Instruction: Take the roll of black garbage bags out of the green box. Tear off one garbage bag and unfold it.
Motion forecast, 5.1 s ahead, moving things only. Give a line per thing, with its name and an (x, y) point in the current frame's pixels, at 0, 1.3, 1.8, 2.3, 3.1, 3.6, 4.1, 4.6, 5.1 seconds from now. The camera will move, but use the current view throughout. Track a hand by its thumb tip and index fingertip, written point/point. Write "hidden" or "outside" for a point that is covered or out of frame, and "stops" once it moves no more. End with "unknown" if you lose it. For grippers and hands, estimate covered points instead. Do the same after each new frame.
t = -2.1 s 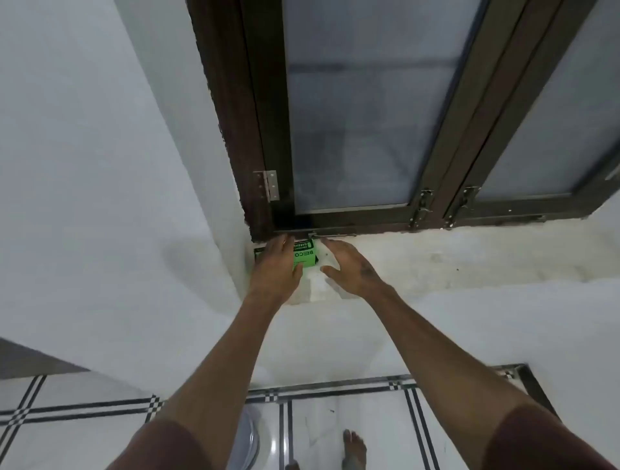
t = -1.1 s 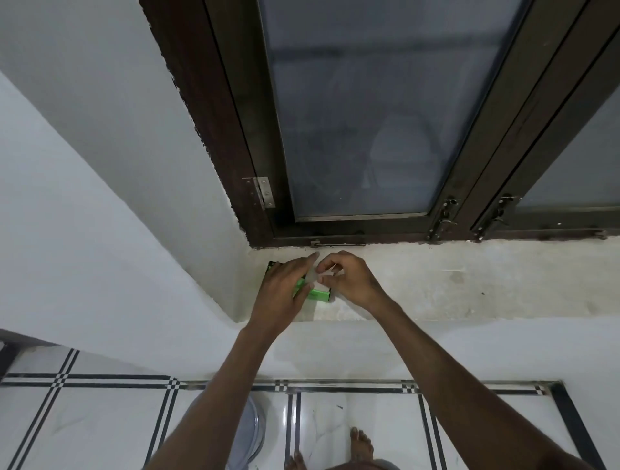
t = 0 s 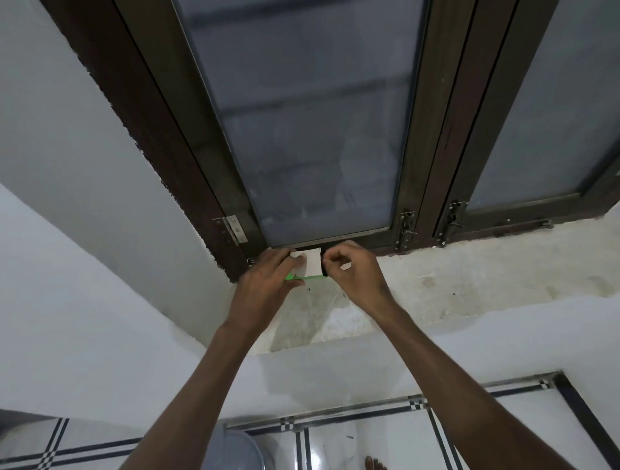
green cardboard box: (293, 269) (286, 289) (270, 300) stops
roll of black garbage bags: (324, 264) (336, 280) (368, 274) (352, 286) (335, 296) (334, 295) (308, 285) (327, 277) (326, 287)
single black garbage bag: hidden hidden hidden hidden (379, 281) (387, 262) (387, 277) (375, 290) (374, 275)
left hand: (296, 289)/(295, 263) (286, 304)/(289, 281) (322, 287)/(316, 270) (357, 268)/(354, 267) (346, 277)/(349, 278) (352, 284)/(348, 285) (325, 267)/(315, 270) (335, 262)/(343, 266) (335, 273)/(339, 273)
right hand: (326, 261)/(325, 262) (350, 283)/(353, 267) (379, 288)/(391, 283) (363, 293)/(373, 287) (386, 255)/(390, 250) (418, 224)/(409, 226) (431, 251)/(441, 239) (371, 280)/(377, 283) (392, 258)/(381, 248)

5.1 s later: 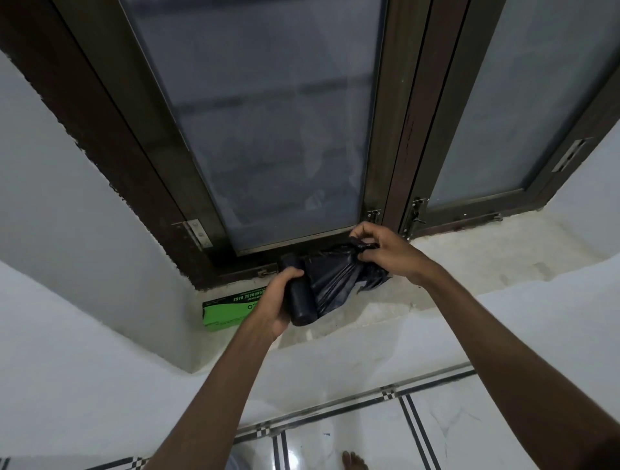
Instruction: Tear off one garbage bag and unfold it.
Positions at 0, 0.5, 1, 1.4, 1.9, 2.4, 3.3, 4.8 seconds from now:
roll of black garbage bags: (297, 289) (292, 290) (277, 295) (289, 296) (296, 291) (286, 295) (292, 281) (253, 268)
single black garbage bag: (344, 274) (343, 277) (346, 275) (364, 276) (399, 294) (395, 285) (403, 296) (424, 320)
left hand: (306, 274)/(310, 274) (297, 270)/(301, 274) (295, 278)/(283, 277) (300, 275)/(292, 272) (317, 276)/(304, 269) (292, 272)/(299, 275) (298, 258)/(291, 257) (262, 241)/(254, 245)
right hand: (361, 256)/(350, 247) (351, 250)/(354, 251) (368, 247)/(364, 240) (376, 246)/(376, 231) (327, 296)/(321, 279) (343, 273)/(343, 272) (335, 262)/(339, 265) (406, 234)/(390, 234)

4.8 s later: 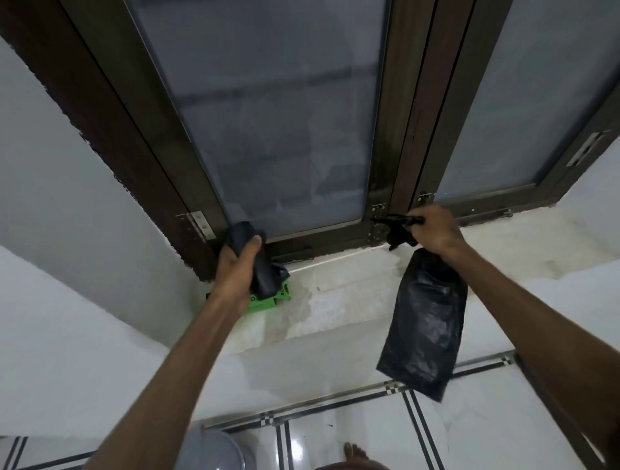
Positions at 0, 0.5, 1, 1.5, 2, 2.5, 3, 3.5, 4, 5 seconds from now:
roll of black garbage bags: (255, 260) (265, 260) (265, 253) (297, 259) (280, 257) (314, 247) (282, 264) (263, 296) (278, 287) (323, 267)
single black garbage bag: (426, 315) (404, 300) (430, 309) (357, 287) (334, 303) (319, 297) (368, 259) (367, 263) stops
left hand: (264, 234)/(257, 237) (273, 236)/(262, 234) (282, 226)/(267, 221) (330, 283)/(304, 245) (304, 255)/(293, 240) (331, 260)/(326, 240) (311, 258)/(296, 243) (257, 257)/(270, 275) (267, 253)/(281, 262) (280, 303)/(265, 277)
right hand: (410, 228)/(395, 228) (358, 232)/(360, 231) (362, 272)/(386, 284) (351, 191)/(372, 212) (344, 205)/(359, 221) (337, 204)/(352, 222) (376, 207)/(378, 218) (375, 264)/(376, 244) (318, 284)/(321, 263) (329, 275)/(334, 261)

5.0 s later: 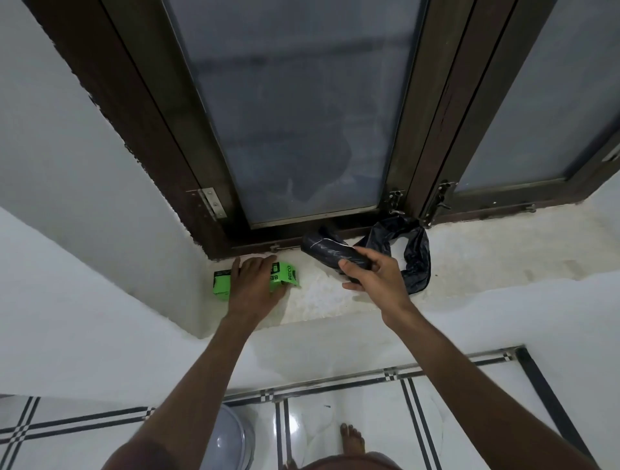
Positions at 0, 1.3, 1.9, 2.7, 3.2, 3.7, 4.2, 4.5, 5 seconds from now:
green cardboard box: (255, 279) (258, 272) (277, 275) (265, 280) (266, 282) (236, 274) stops
roll of black garbage bags: (335, 253) (282, 264) hidden hidden hidden hidden hidden hidden hidden
single black garbage bag: (402, 249) (402, 249) (402, 249) (402, 249) (402, 249) (402, 249) (440, 243) (545, 376) hidden
left hand: (288, 286)/(274, 259) (261, 243)/(287, 246) (292, 296)/(282, 250) (296, 294)/(280, 264) (297, 295)/(284, 267) (271, 284)/(253, 252) (404, 293)/(393, 252) (388, 298)/(386, 296) outside/(357, 443)
right hand: (341, 262)/(347, 248) (289, 270)/(283, 257) (291, 252)/(287, 255) (295, 272)/(301, 259) (299, 275)/(304, 261) (331, 260)/(323, 259) (423, 270)/(412, 262) (453, 275)/(443, 268) (474, 389)/(463, 393)

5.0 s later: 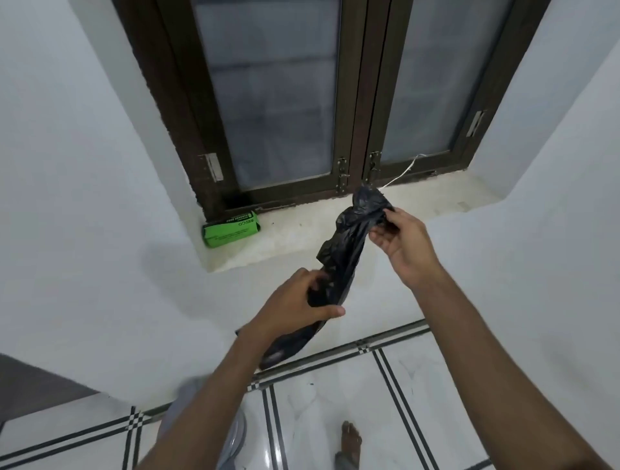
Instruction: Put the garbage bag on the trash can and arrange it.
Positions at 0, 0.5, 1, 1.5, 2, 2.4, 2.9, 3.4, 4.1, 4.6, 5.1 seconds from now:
single black garbage bag: (334, 266) (291, 374) outside outside outside outside outside outside outside outside outside
left hand: (342, 308)/(330, 280) (268, 351)/(277, 363) outside outside outside outside outside outside outside outside outside
right hand: (384, 215)/(377, 212) (330, 332)/(349, 297) outside outside (239, 469)/outside (223, 467)/outside outside outside outside outside outside

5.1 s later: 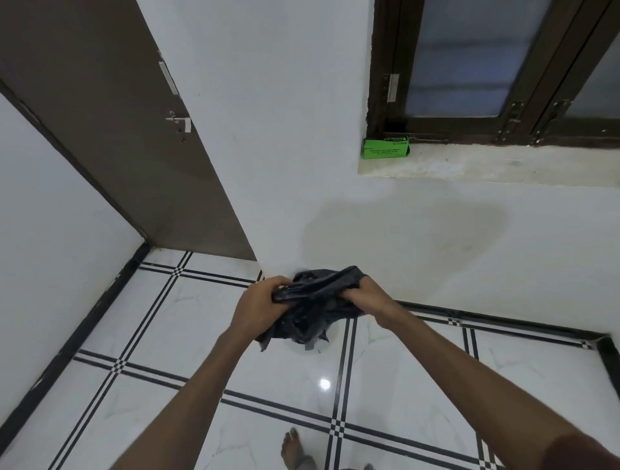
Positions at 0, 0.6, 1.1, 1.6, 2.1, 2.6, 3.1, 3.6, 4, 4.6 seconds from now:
single black garbage bag: (312, 303) (285, 255) (262, 281) (259, 268) (261, 251) (256, 271) (262, 265) (270, 267) (277, 269) (282, 277)
left hand: (294, 300)/(297, 289) (228, 267)/(236, 250) (219, 278)/(225, 270) (230, 264)/(228, 257) (223, 243)/(231, 237) (222, 262)/(221, 260) (224, 264)/(227, 263) (233, 268)/(233, 265) (248, 270)/(247, 264) (244, 276)/(245, 272)
right hand: (343, 299)/(334, 293) (338, 248)/(336, 235) (307, 282)/(303, 273) (295, 265)/(287, 252) (305, 249)/(298, 242) (303, 270)/(297, 261) (302, 259)/(298, 253) (310, 268)/(310, 249) (308, 268)/(308, 252) (317, 268)/(318, 267)

